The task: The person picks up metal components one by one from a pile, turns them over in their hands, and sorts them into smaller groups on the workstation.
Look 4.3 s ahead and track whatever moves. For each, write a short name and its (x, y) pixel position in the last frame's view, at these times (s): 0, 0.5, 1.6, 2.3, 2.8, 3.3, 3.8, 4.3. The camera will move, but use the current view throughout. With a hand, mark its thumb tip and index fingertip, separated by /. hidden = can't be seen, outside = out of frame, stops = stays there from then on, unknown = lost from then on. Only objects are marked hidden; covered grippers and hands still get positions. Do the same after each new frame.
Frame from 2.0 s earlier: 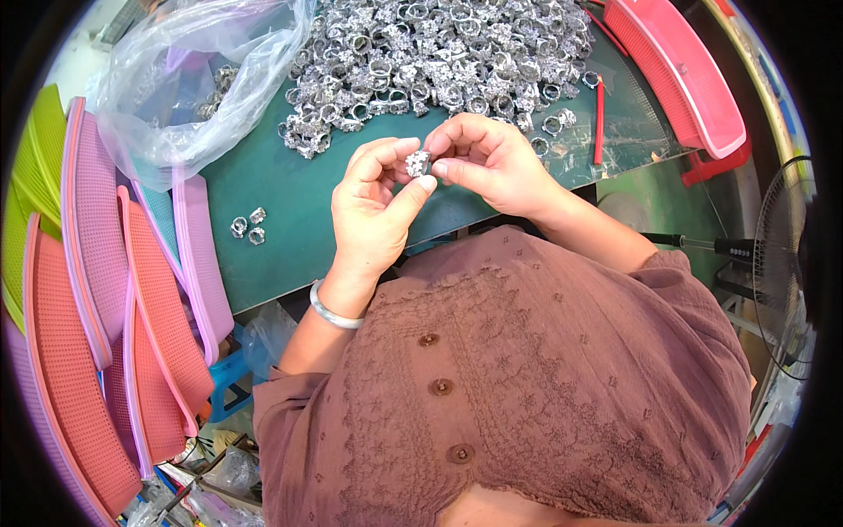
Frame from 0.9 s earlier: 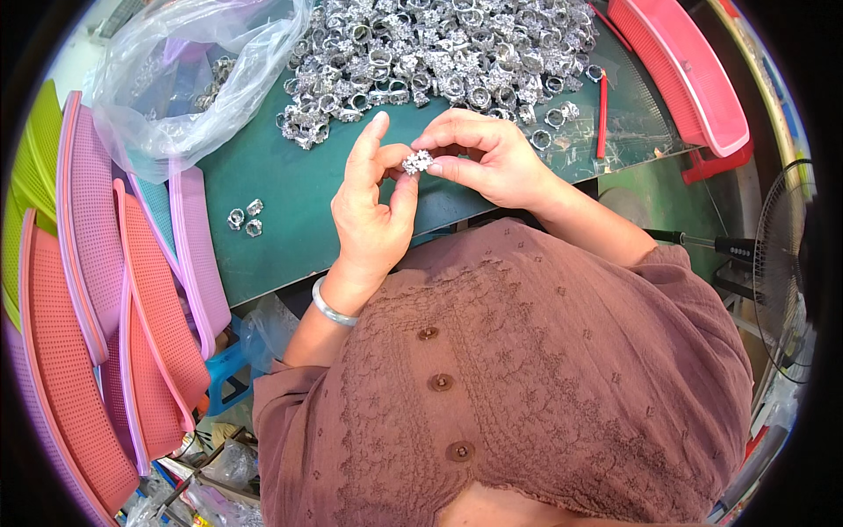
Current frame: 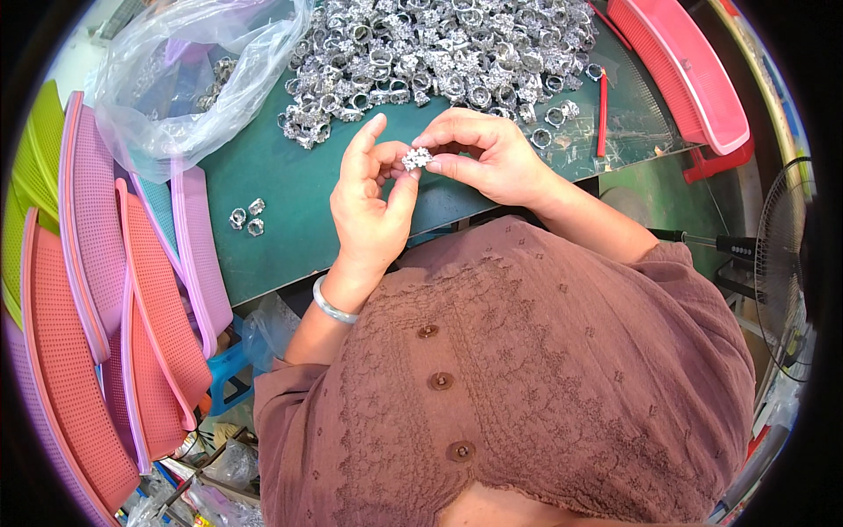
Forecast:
silver ornate metal ring: (416, 158) (415, 159) (408, 160) (394, 185) (395, 189) (391, 194) stops
silver ornate metal ring: hidden hidden hidden (423, 99) (397, 147) (398, 152) stops
left hand: (413, 171)/(379, 119) (413, 170)/(380, 119) (415, 173)/(405, 135) (391, 155)/(406, 145) (396, 155)/(404, 131) (385, 150)/(410, 145) (385, 149)/(411, 153) (386, 149)/(412, 156)
right hand: (432, 166)/(419, 150) (434, 165)/(421, 150) (433, 172)/(418, 158) (439, 108)/(437, 102) (420, 151)/(409, 149) stops

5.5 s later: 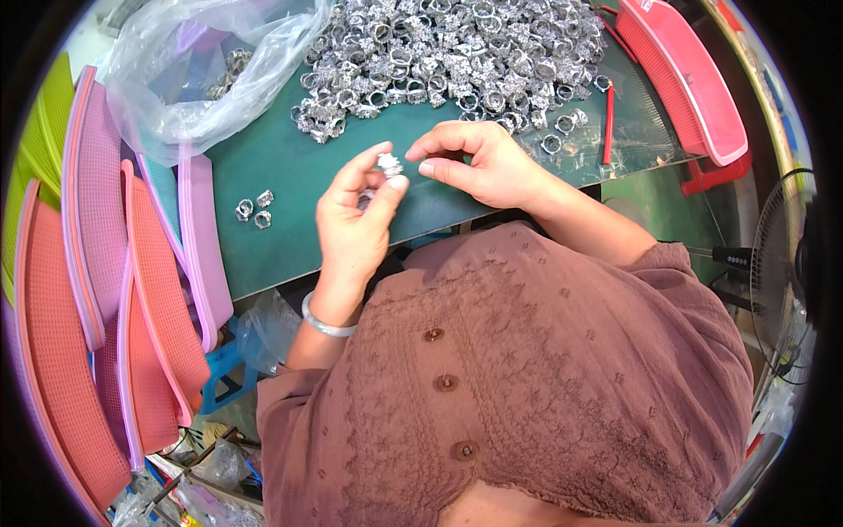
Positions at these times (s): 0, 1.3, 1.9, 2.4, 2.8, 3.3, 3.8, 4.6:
silver ornate metal ring: (390, 165) (247, 204) stops
left hand: (402, 182)/(386, 149) (411, 165)/(410, 152) (412, 172)/(410, 160) (411, 174)/(406, 168) (410, 176)/(405, 170) stops
right hand: (426, 167)/(416, 159) (423, 160)/(417, 140) (427, 167)/(415, 144) (426, 169)/(414, 144) (426, 169)/(410, 145) stops

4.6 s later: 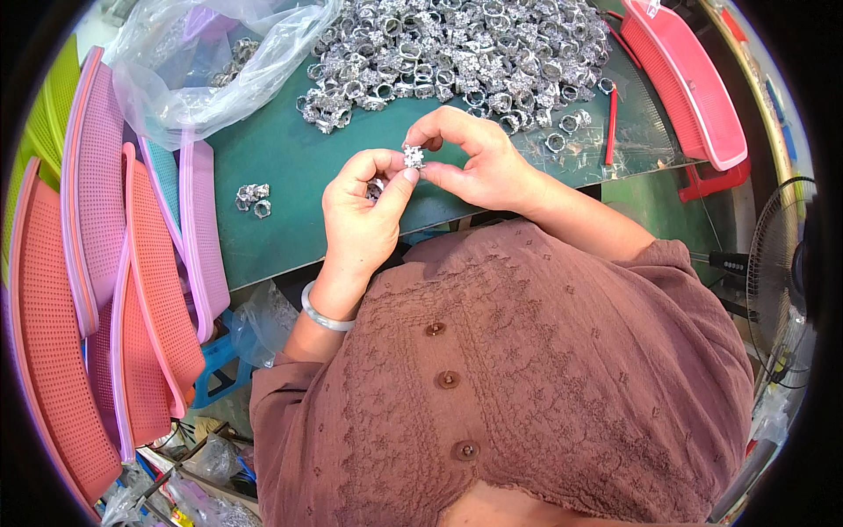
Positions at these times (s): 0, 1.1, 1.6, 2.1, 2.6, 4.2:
silver ornate metal ring: (412, 157) (391, 153) (376, 180) hidden hidden hidden
silver ornate metal ring: hidden hidden hidden (409, 117) (412, 142) (409, 147)
left hand: (412, 170)/(408, 167) (380, 156)/(400, 154) (365, 159)/(387, 149) (386, 156)/(391, 139) (402, 156)/(403, 150) (398, 156)/(400, 154)
right hand: (425, 170)/(415, 143) (431, 151)/(424, 127) (437, 93)/(438, 88) (420, 112)/(413, 115) (418, 141)/(410, 141) (415, 145)/(409, 143)

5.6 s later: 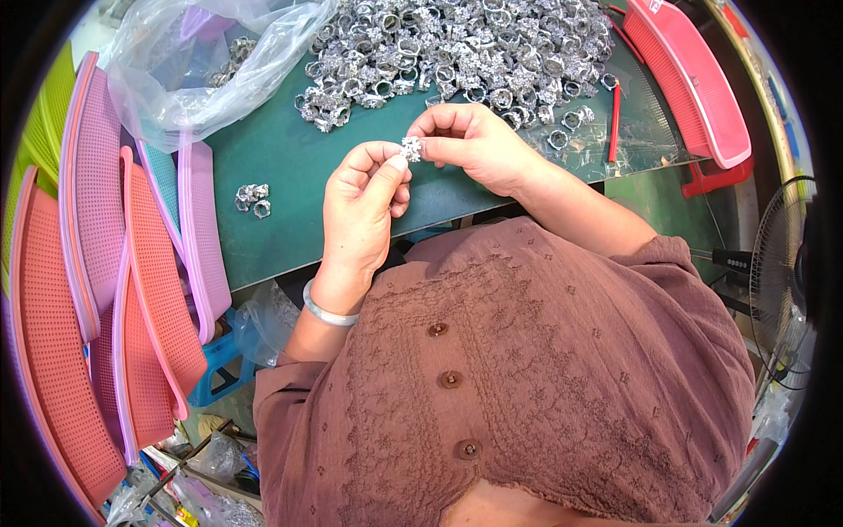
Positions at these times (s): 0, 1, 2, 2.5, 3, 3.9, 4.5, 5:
silver ornate metal ring: hidden hidden hidden hidden (368, 188) (375, 195) (383, 202) hidden
silver ornate metal ring: hidden hidden hidden hidden (372, 176) (377, 178) (391, 189) (398, 186)
silver ornate metal ring: (411, 149) (409, 148) (410, 157) (412, 159) (416, 159) (384, 156) hidden hidden
silver ornate metal ring: (433, 101) (433, 101) (433, 101) (433, 101) (433, 101) (433, 101) (419, 114) (406, 136)
left hand: (400, 158)/(402, 156) (398, 158)/(399, 153) (394, 157)/(401, 154) (394, 160)/(401, 156) (401, 160)/(404, 154) (363, 150)/(396, 148) (394, 156)/(403, 146) (399, 149)/(402, 145)
right hand: (415, 148)/(409, 145) (417, 146)/(408, 141) (425, 162)/(422, 149) (426, 162)/(425, 149) (430, 161)/(430, 152) (455, 108)/(450, 100) (434, 116)/(430, 108) (421, 141)/(416, 140)

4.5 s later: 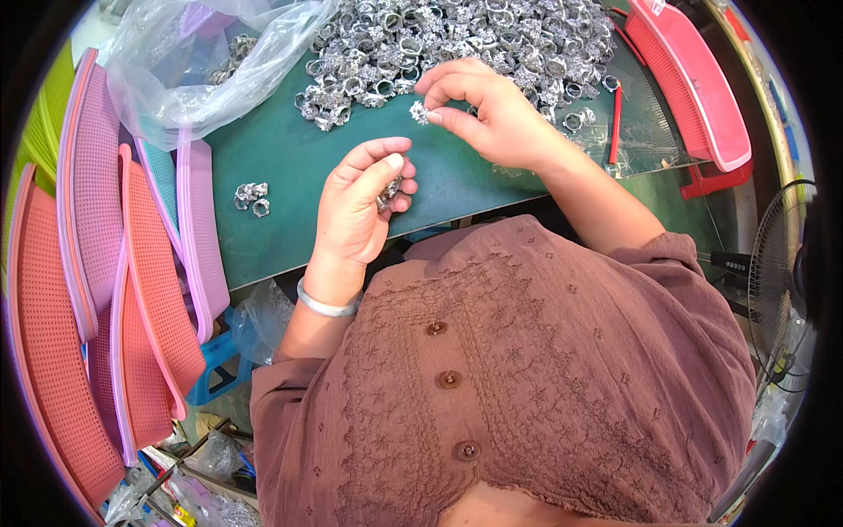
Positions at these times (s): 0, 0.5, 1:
silver ornate metal ring: (420, 113) (407, 136) (408, 141)
right hand: (435, 116)/(431, 107) (422, 141)/(417, 140) (423, 147)/(417, 145)

